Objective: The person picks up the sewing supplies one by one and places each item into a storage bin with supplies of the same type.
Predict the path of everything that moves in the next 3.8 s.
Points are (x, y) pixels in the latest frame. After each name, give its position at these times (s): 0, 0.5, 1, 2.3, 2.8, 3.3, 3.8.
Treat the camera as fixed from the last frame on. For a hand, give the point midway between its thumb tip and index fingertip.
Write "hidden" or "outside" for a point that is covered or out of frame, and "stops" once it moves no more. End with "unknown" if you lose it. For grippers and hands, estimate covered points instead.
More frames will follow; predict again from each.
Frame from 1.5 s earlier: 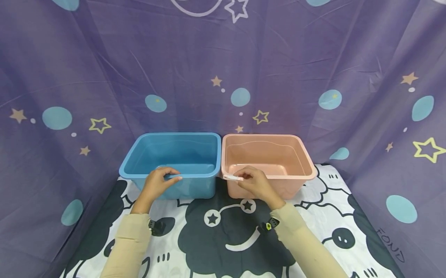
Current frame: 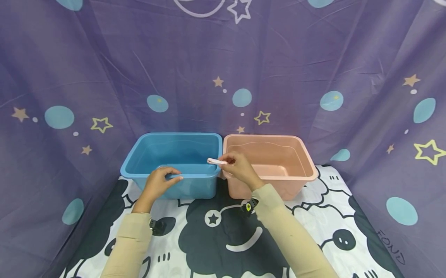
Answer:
small white sewing chalk stick: (217, 161) (213, 160) (210, 159) (206, 160) hidden hidden hidden
right hand: (214, 164) (209, 162) (206, 161) (202, 162) (202, 162) (206, 163) unknown

